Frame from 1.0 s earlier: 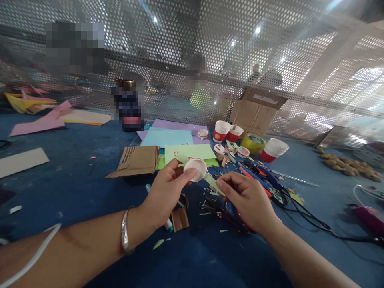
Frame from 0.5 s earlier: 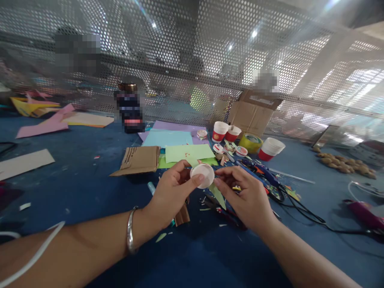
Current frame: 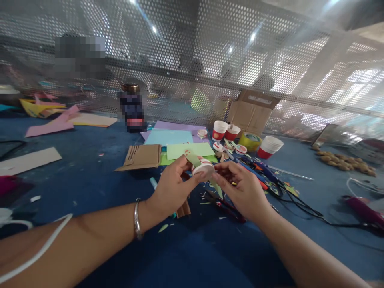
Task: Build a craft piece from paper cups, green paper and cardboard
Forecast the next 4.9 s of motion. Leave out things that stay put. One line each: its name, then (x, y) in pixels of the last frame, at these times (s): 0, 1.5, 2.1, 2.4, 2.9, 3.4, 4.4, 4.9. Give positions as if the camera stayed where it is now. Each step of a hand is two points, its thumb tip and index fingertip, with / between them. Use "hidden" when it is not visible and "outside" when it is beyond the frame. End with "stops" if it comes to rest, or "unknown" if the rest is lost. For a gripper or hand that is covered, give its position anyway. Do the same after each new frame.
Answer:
round paper cup base with green paper strip: (203, 171) (204, 219) stops
white marker with green end: (171, 212) (171, 212) (166, 204) (193, 192) (211, 185) (207, 181) (207, 184) (215, 172)
light blue marker cap: (154, 183) hidden (152, 193) (168, 184) hidden hidden hidden hidden
left hand: (207, 172)/(205, 163) (181, 180)/(178, 183) (157, 200)/(165, 200) (194, 192)/(195, 188) (203, 190)/(198, 190) (196, 176)/(187, 192) (195, 175)/(197, 187) (182, 166)/(183, 171)
right hand: (213, 175)/(212, 172) (214, 202)/(218, 209) (206, 199)/(215, 205) (203, 195)/(202, 184) (209, 186)/(209, 184) (210, 177)/(213, 185) (210, 182)/(211, 184) (220, 170)/(220, 173)

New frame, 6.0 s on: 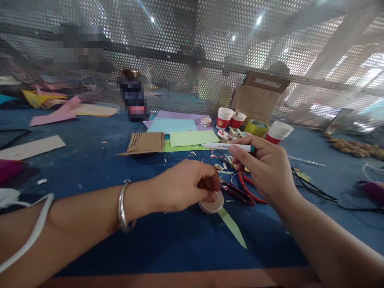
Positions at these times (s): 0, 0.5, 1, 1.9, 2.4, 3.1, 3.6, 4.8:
white marker with green end: (227, 146) (226, 148) (231, 157) (226, 175) (229, 180) (227, 175) (224, 176) (221, 177)
left hand: (216, 197)/(218, 195) (213, 194)/(214, 200) (201, 199)/(205, 207) (195, 201)/(195, 212) (194, 202)/(195, 211) stops
right hand: (230, 146)/(229, 147) (228, 148)/(227, 147) (229, 151)/(231, 154) (222, 169)/(224, 175) (225, 172)/(231, 181) (224, 166)/(228, 174) (220, 166)/(224, 175) (218, 168)/(223, 176)

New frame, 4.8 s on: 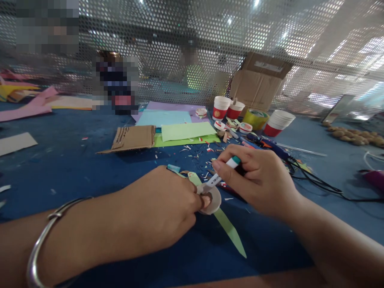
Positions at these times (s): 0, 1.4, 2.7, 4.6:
white marker with green end: (218, 176) (225, 229) (244, 224) (244, 217)
left hand: (188, 208)/(190, 216) (194, 197)/(205, 202) (195, 194)/(204, 202) (192, 200)/(201, 210)
right hand: (215, 165)/(221, 174) (228, 230)/(226, 228) (255, 227)/(242, 226) (250, 211)/(244, 215)

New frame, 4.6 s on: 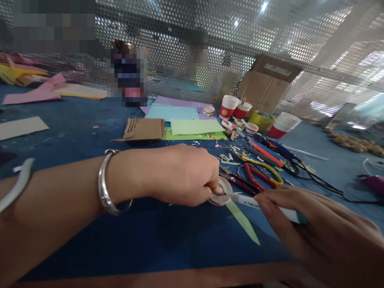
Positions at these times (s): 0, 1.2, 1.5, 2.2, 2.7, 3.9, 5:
white marker with green end: (262, 205) (235, 167) (240, 157) (244, 160) (244, 157) (240, 153) (240, 153)
left hand: (208, 189)/(215, 200) (199, 179)/(209, 191) (203, 174)/(208, 184) (211, 173)/(213, 184) (204, 173)/(208, 186) (203, 171)/(199, 180) (204, 169)/(205, 180)
right hand: (270, 199)/(261, 204) (221, 156)/(233, 167) (228, 145)/(239, 160) (236, 148)/(246, 163) (235, 145)/(243, 161) (231, 144)/(238, 156) (232, 143)/(239, 155)

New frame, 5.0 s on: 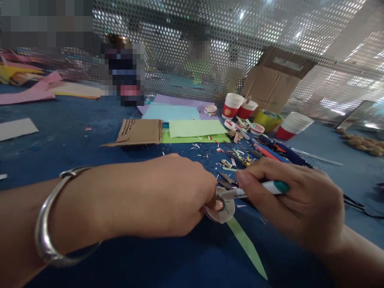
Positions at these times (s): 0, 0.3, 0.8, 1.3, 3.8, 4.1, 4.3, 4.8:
white marker with green end: (251, 190) (247, 186) (248, 185) (245, 180) (249, 177) (266, 190) (276, 232) (253, 267)
right hand: (238, 173)/(250, 193) (238, 170)/(250, 190) (237, 168)/(249, 187) (236, 165)/(244, 182) (227, 168)/(232, 186) (253, 166)/(256, 188) (260, 196)/(275, 229) (240, 232)/(258, 269)

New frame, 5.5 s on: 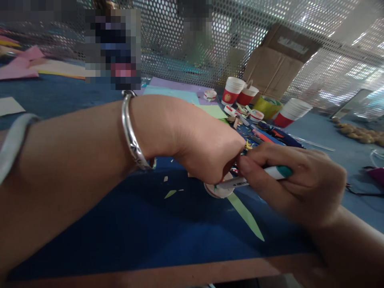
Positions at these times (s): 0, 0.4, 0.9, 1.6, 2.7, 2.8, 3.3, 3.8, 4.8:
round paper cup base with green paper strip: (219, 185) (219, 185) (219, 185) (219, 185) (219, 185) (219, 185) (219, 185) (219, 185) (219, 146)
white marker with green end: (251, 178) (275, 171) (264, 178) (259, 179) (303, 143) (304, 142) (292, 147) (257, 148) hidden
small brown cardboard disc: (219, 182) (219, 182) (219, 182) (219, 182) (222, 178) (217, 174) hidden hidden hidden
left hand: (217, 170)/(206, 176) (220, 170)/(210, 182) (214, 171)/(219, 185) (215, 172)/(218, 185) (222, 176)/(221, 175) (216, 170)/(215, 173) (216, 178)/(212, 159) (217, 176)/(221, 156) (224, 144)/(228, 123)
right hand: (239, 162)/(251, 182) (266, 146)/(277, 171) (253, 158)/(264, 181) (247, 160)/(261, 182) (302, 118)/(302, 147) (304, 118)/(303, 145) (282, 126)/(291, 151) (254, 138)/(257, 153) (243, 134)/(239, 139)

